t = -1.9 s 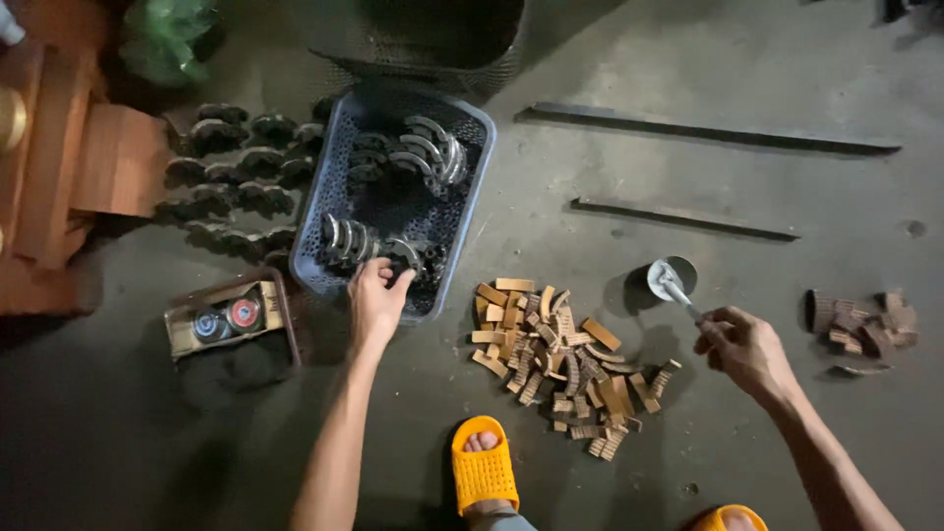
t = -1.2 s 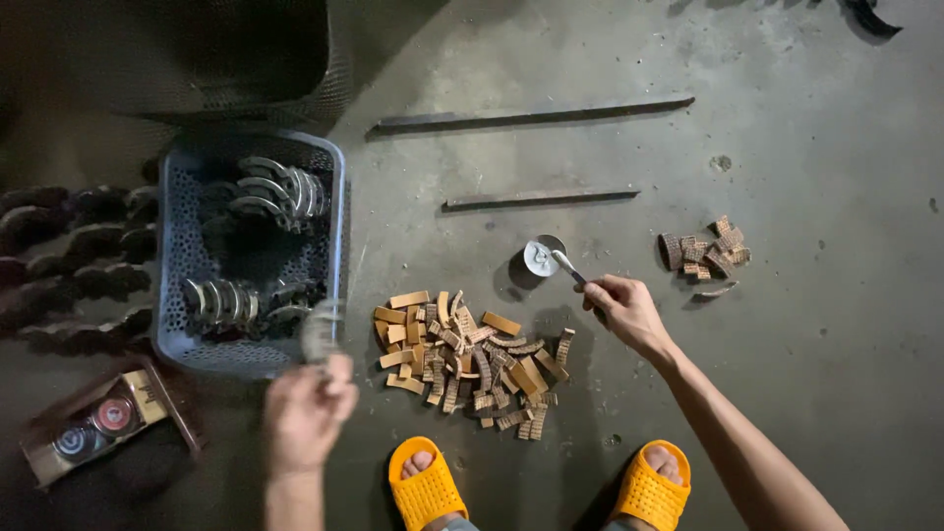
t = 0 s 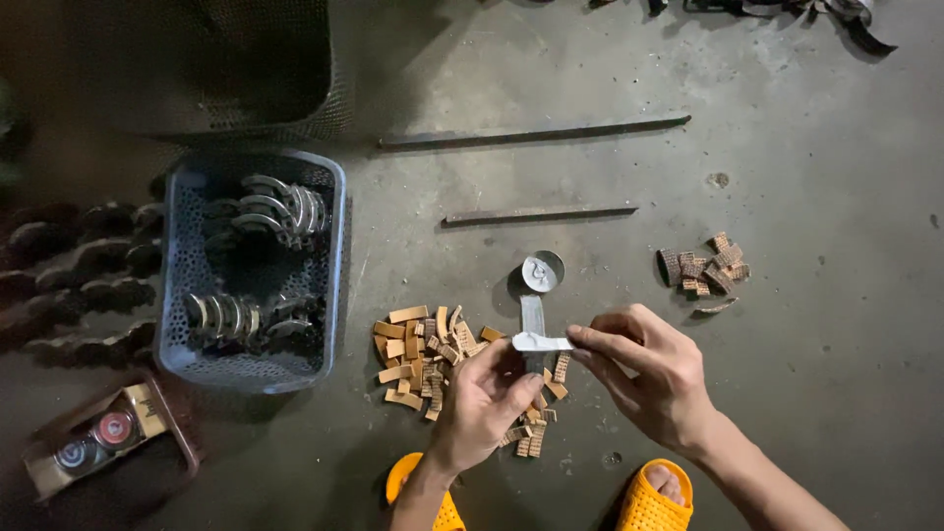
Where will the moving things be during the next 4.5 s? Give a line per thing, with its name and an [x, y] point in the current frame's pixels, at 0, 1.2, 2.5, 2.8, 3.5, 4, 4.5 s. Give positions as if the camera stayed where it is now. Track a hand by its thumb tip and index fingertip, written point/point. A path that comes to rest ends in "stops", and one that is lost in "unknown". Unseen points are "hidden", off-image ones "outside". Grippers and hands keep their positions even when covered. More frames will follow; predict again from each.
small metal spatula with dark handle: [561, 344] [581, 348] [588, 344] [618, 312] [614, 377] [687, 359] [710, 327]
curved metal brake shoe: [533, 324] [529, 331] [553, 372] [519, 316] [619, 121] [632, 124] hidden
curved brown brake lining: [668, 267] [668, 267] [668, 267] [668, 267] [668, 267] [656, 283] [641, 303]
left hand: [536, 385]/[542, 366] [532, 384]/[537, 368] [539, 419]/[541, 407] [515, 366]/[522, 337] [615, 154]/[607, 144] [646, 289]/[642, 286] [623, 317]/[637, 307]
right hand: [580, 353]/[572, 330] [605, 369]/[605, 356] [610, 361]/[602, 359] [621, 350]/[626, 322] [616, 395]/[615, 389] [686, 380]/[689, 369] [708, 355]/[715, 341]

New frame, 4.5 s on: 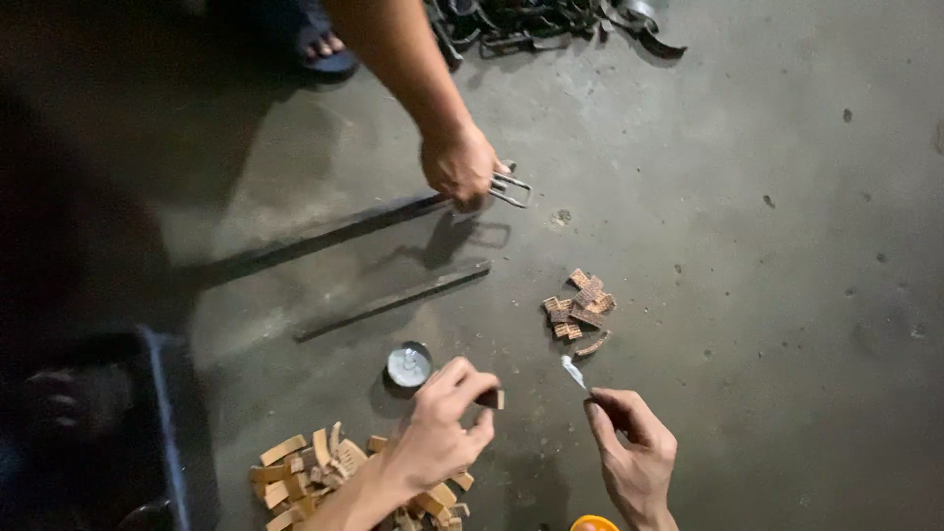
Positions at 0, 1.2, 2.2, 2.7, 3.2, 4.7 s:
small metal spatula with dark handle: [583, 382] [442, 437] [457, 388] [446, 432] [448, 420] [550, 441]
curved brown brake lining: [491, 398] [413, 435] [441, 445] [410, 425] [416, 432] hidden
left hand: [490, 409]/[497, 396] [416, 482]/[390, 481] [441, 489]/[411, 453] [410, 478]/[385, 461] [420, 475]/[388, 477] [532, 319]/[529, 319]
right hand: [590, 413]/[591, 397] [462, 462]/[463, 457] [469, 421]/[463, 414] [464, 452]/[459, 458] [469, 442]/[469, 434] [562, 459]/[555, 460]

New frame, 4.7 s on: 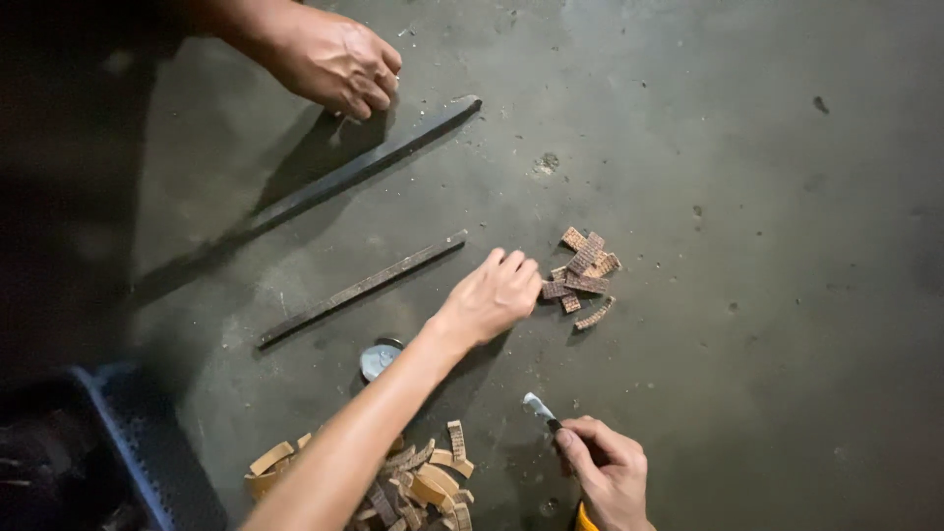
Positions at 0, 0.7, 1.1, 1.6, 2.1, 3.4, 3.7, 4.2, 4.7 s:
small metal spatula with dark handle: [549, 417] [486, 433] [496, 421] [491, 400] [401, 476] [450, 476] [485, 409] [498, 434] [512, 432]
curved brown brake lining: hidden [425, 434] [407, 465] [410, 486] [429, 520] [408, 485] [422, 464] [298, 158] [351, 74]
left hand: [525, 282]/[522, 282] [444, 467]/[413, 449] [425, 494]/[392, 480] [424, 510]/[388, 491] [414, 459]/[448, 417] [423, 503]/[390, 511] [434, 492]/[396, 492] [295, 177]/[286, 169] [308, 204]/[310, 198]
right hand: [562, 436]/[555, 438] [510, 462]/[503, 468] [522, 455]/[516, 450] [519, 436]/[514, 429] [438, 516]/[426, 497] [481, 504]/[482, 499] [510, 440]/[500, 437] [520, 456]/[514, 465] [528, 450]/[524, 460]

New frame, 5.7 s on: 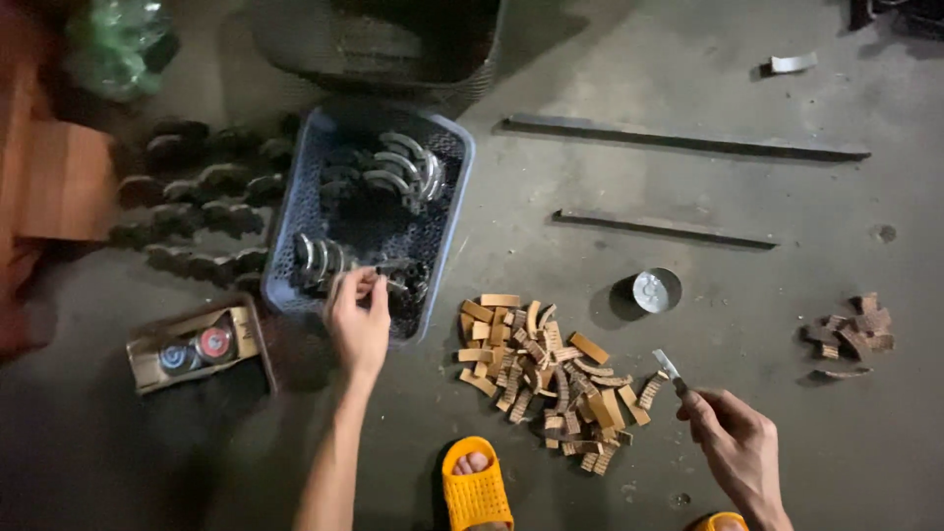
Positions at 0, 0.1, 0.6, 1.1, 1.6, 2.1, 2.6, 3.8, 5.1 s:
small metal spatula with dark handle: [676, 379] [669, 376] [675, 372] [766, 437] [745, 456] [801, 461] [798, 456] [769, 473] [771, 419]
curved metal brake shoe: [386, 280] [388, 280] [391, 279] [678, 385] [768, 442] [751, 437] [762, 443] [775, 447] [758, 318]
left hand: [383, 281]/[374, 274] [385, 280]/[378, 286] [392, 284]/[374, 286] [646, 424]/[657, 409] [729, 493]/[729, 468] [718, 492]/[717, 462] [724, 496]/[721, 470] [738, 501]/[730, 469] [691, 351]/[691, 356]
right hand: [692, 402]/[681, 406] [686, 399]/[678, 400] [691, 395]/[679, 403] [774, 460]/[795, 442] [767, 478]/[778, 455] [828, 482]/[835, 466] [834, 492]/[821, 480] [809, 502]/[820, 502] [786, 444]/[767, 452]

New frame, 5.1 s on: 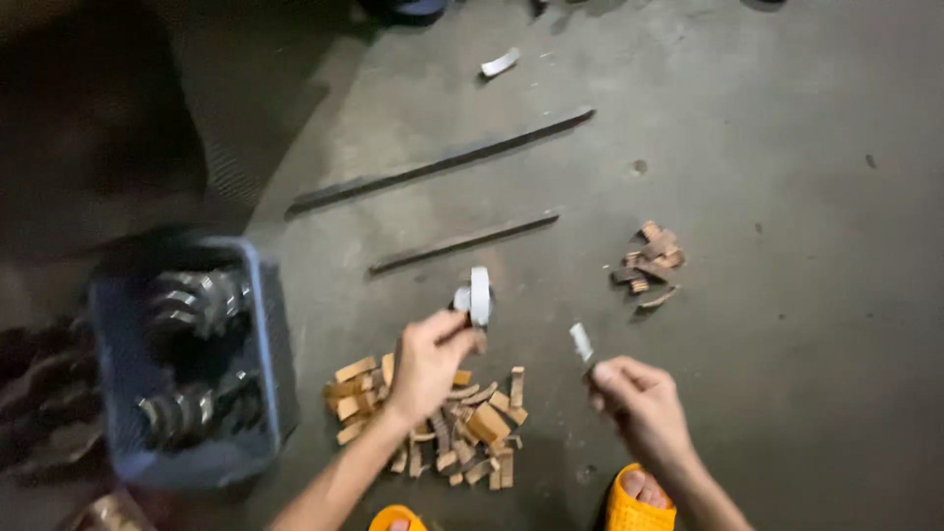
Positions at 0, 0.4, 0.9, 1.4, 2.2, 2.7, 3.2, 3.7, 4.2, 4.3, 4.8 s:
small metal spatula with dark handle: [587, 355] [569, 442] [573, 390] [515, 314] [501, 338] [493, 350] [497, 343] [500, 334] [482, 354] [489, 349] [489, 329]
curved metal brake shoe: [478, 298] [550, 127] [568, 117] stops
curved brown brake lining: [625, 274] [625, 274] [625, 274] [625, 274] [625, 274] [637, 283] [628, 279] [395, 311] [436, 344] [429, 349] [434, 357]
left hand: [474, 339]/[479, 343] [553, 160]/[547, 148] [505, 218]/[506, 214] [494, 334]/[464, 284] [537, 295]/[542, 279] [618, 298]/[612, 296] [607, 286]/[612, 280] [408, 340]/[387, 326] [461, 367]/[440, 352] [454, 367]/[435, 353] [459, 376]/[436, 363]
right hand: [604, 372]/[594, 386] [582, 442]/[579, 450] [584, 410]/[581, 402] [529, 315]/[538, 327] [520, 356]/[524, 347] [507, 371]/[517, 365] [514, 371]/[517, 356] [514, 349]/[506, 346] [493, 363]/[491, 375] [494, 358]/[505, 380] [502, 347]/[501, 344]

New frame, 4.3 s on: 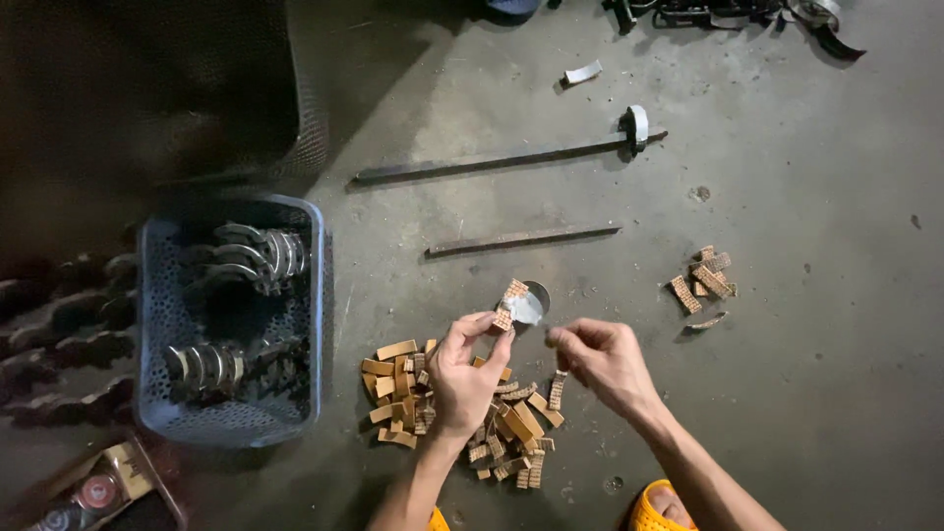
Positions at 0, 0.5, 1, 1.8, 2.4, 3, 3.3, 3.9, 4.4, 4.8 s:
small metal spatula with dark handle: [543, 324] [547, 304] [515, 298] [533, 323] [551, 311] [552, 371] [531, 387] [670, 355] [627, 324] [585, 332]
curved brown brake lining: [510, 304] [518, 310] [528, 363] [508, 323] [528, 345] [481, 214] [551, 102] [587, 80] stops
curved brown brake lining: [684, 294] [684, 294] [684, 294] [684, 294] [684, 294] [684, 294] [684, 294] [666, 300] [600, 284] [583, 316]
left hand: [512, 335]/[496, 319] [516, 344]/[499, 327] [511, 329]/[528, 299] [515, 344]/[491, 329] [516, 357]/[493, 347] [453, 245]/[445, 229] [521, 126]/[516, 119] [638, 295]/[635, 294] [562, 317]/[559, 292] [561, 351]/[546, 330]
right hand: [548, 332]/[554, 356] [560, 321]/[557, 320] [537, 326]/[522, 311] [546, 334]/[540, 347] [575, 330]/[572, 327] [563, 393]/[561, 384] [547, 406]/[547, 403] [666, 375]/[665, 365] [641, 347]/[626, 349] [600, 350]/[590, 362]

